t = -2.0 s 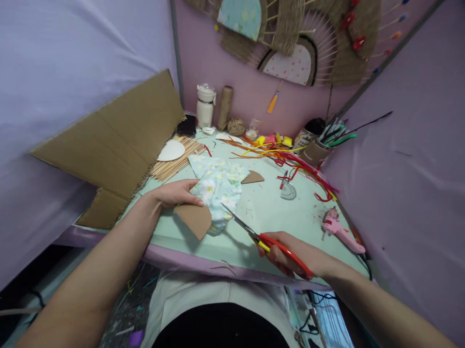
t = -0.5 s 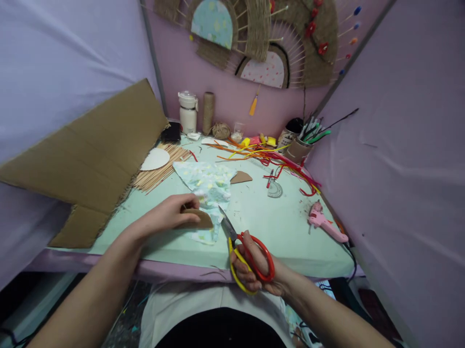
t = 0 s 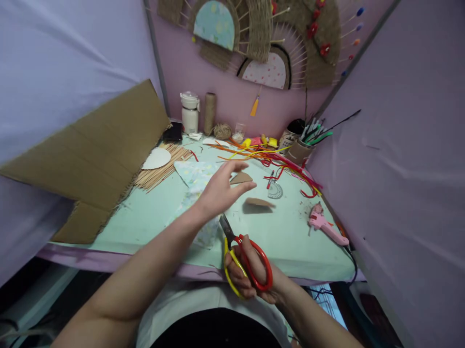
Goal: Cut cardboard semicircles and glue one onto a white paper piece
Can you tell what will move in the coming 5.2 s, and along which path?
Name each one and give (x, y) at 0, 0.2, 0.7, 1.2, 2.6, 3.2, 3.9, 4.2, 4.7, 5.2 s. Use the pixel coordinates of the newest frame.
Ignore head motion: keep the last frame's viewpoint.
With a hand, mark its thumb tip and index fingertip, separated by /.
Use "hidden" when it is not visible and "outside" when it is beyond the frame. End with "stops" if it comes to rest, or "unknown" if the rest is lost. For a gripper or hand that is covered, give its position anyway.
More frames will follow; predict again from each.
red and yellow scissors: (237, 251) (239, 236) (238, 216) (227, 235) (224, 249) (260, 237) (260, 211) (258, 216) stops
larger cardboard semicircle: (259, 204) (270, 229) stops
long floral fabric: (196, 180) (205, 187) (194, 177) (193, 189) (195, 192) (188, 197) (188, 194) (192, 180) (187, 194) (186, 196)
left hand: (255, 186)/(249, 174) (238, 239)/(235, 248) (222, 222)/(244, 210) (214, 209)/(217, 188) (198, 202)/(184, 189) (183, 220)/(171, 203) (202, 220)/(185, 199) (213, 224)/(200, 202) (155, 211)/(175, 200) (165, 226)/(174, 225)
right hand: (245, 229)/(227, 262) (234, 234)/(234, 251) (235, 211)/(231, 229) (213, 240)/(223, 246) (223, 251)/(217, 263) (253, 253)/(263, 248) (258, 214)/(266, 205) (189, 216)/(183, 193) (168, 224)/(163, 233) (172, 226)/(184, 240)

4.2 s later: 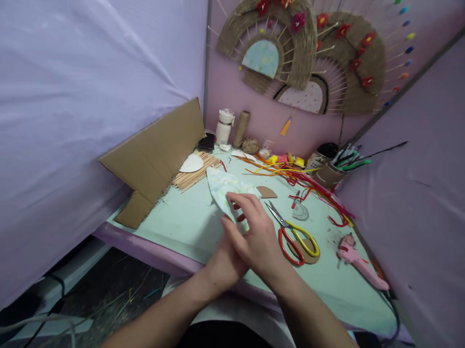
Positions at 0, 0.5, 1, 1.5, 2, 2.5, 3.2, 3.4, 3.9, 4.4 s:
long floral fabric: (229, 188) (223, 200) (225, 201) (223, 201) (221, 217) (228, 190) (227, 202) (224, 203) (232, 186) (244, 205)
left hand: (246, 233)/(234, 210) (200, 210)/(215, 203) (209, 225)/(213, 226) (204, 227)/(211, 233) (203, 227)/(213, 227) (192, 203)/(198, 200) (189, 215)/(198, 211) (186, 215)/(199, 211) (200, 194)/(207, 192) (201, 185)/(198, 182)
right hand: (230, 220)/(228, 198) (211, 224)/(203, 231) (216, 226)/(222, 242) (199, 250)/(200, 233) (235, 205)/(211, 203) (267, 179)/(263, 180) (236, 193)/(233, 194) (231, 193)/(229, 195) (252, 176)/(250, 179) (292, 182)/(291, 177)

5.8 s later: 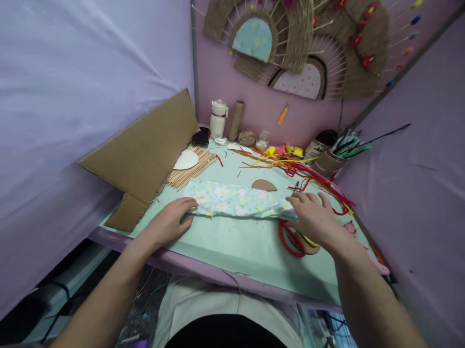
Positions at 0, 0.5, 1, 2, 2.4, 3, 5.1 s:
red and yellow scissors: (294, 236) (294, 236) (294, 236) (294, 236) (294, 236) (291, 231) (309, 275)
left hand: (191, 215)/(198, 207) (190, 207)/(191, 208) (192, 213)/(192, 208) (191, 207)/(192, 206) (223, 216)/(222, 213) (222, 209)/(218, 195) (229, 215)/(219, 199)
right hand: (289, 214)/(284, 202) (231, 212)/(229, 214) (229, 217)/(229, 208) (220, 211)/(219, 212) (222, 211)/(222, 213) (289, 233)/(288, 232) (314, 281)/(303, 288)

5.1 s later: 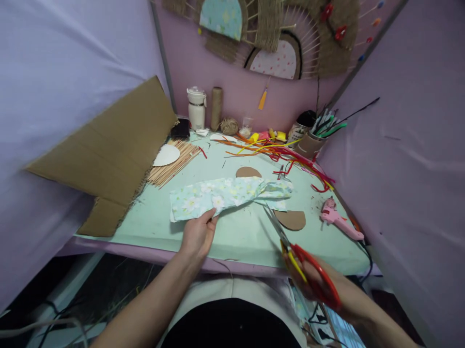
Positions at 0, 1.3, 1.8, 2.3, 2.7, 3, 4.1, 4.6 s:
red and yellow scissors: (291, 253) (233, 243) (233, 244) (230, 240) (228, 235) (229, 233) (225, 224) (224, 220)
left hand: (214, 208)/(203, 193) (216, 209)/(208, 199) (215, 211)/(206, 197) (214, 211)/(206, 197) (215, 211)/(208, 198) (215, 211)/(208, 199) (217, 212)/(211, 206) (217, 212)/(211, 208)
right hand: (295, 258)/(287, 266) (233, 240)/(229, 256) (231, 237)/(230, 261) (232, 230)/(224, 254) (229, 228)/(223, 249) (230, 225)/(222, 247) (224, 215)/(217, 235) (219, 213)/(215, 233)

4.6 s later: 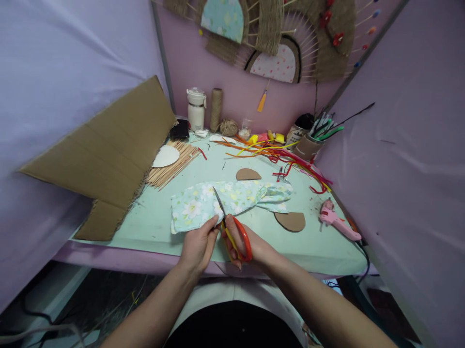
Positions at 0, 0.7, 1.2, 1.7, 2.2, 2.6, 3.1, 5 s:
red and yellow scissors: (228, 222) (226, 216) (225, 212) (223, 206) (222, 202) (222, 202) (236, 201) (257, 101)
long floral fabric: (232, 198) (233, 198) (233, 196) (233, 195) (233, 193) (234, 191) (250, 192) (240, 117)
left hand: (219, 214)/(213, 210) (219, 214)/(212, 206) (219, 215)/(210, 201) (218, 216)/(210, 203) (216, 215)/(207, 202) (216, 215)/(206, 199) (216, 218)/(203, 201) (217, 224)/(206, 213)
right hand: (223, 215)/(217, 235) (220, 207)/(219, 232) (220, 202)/(225, 230) (218, 199)/(225, 224) (217, 196)/(224, 219) (216, 195)/(225, 219) (225, 209)/(240, 211) (248, 109)/(252, 106)

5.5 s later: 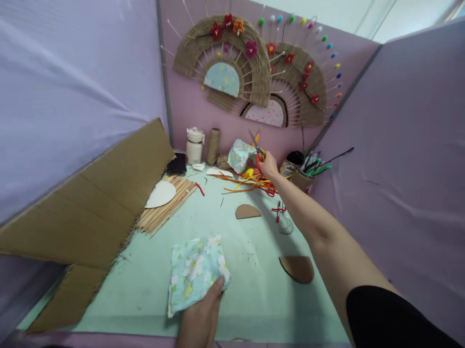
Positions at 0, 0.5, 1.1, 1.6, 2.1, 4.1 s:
red and yellow scissors: (259, 152) (255, 189) (265, 193) stops
small floral fabric piece: (197, 273) (216, 256) (250, 235) (252, 235) (243, 224) (245, 218)
left hand: (218, 273)/(200, 255) (237, 262)/(218, 243) (238, 207)/(249, 205) (238, 208)/(250, 215) (242, 214)/(241, 211) (225, 202)/(223, 209)
right hand: (255, 160)/(258, 158) (249, 197)/(254, 202) (267, 214)/(264, 222) (269, 209)/(271, 222) (260, 224)/(255, 215) (271, 213)/(274, 208)

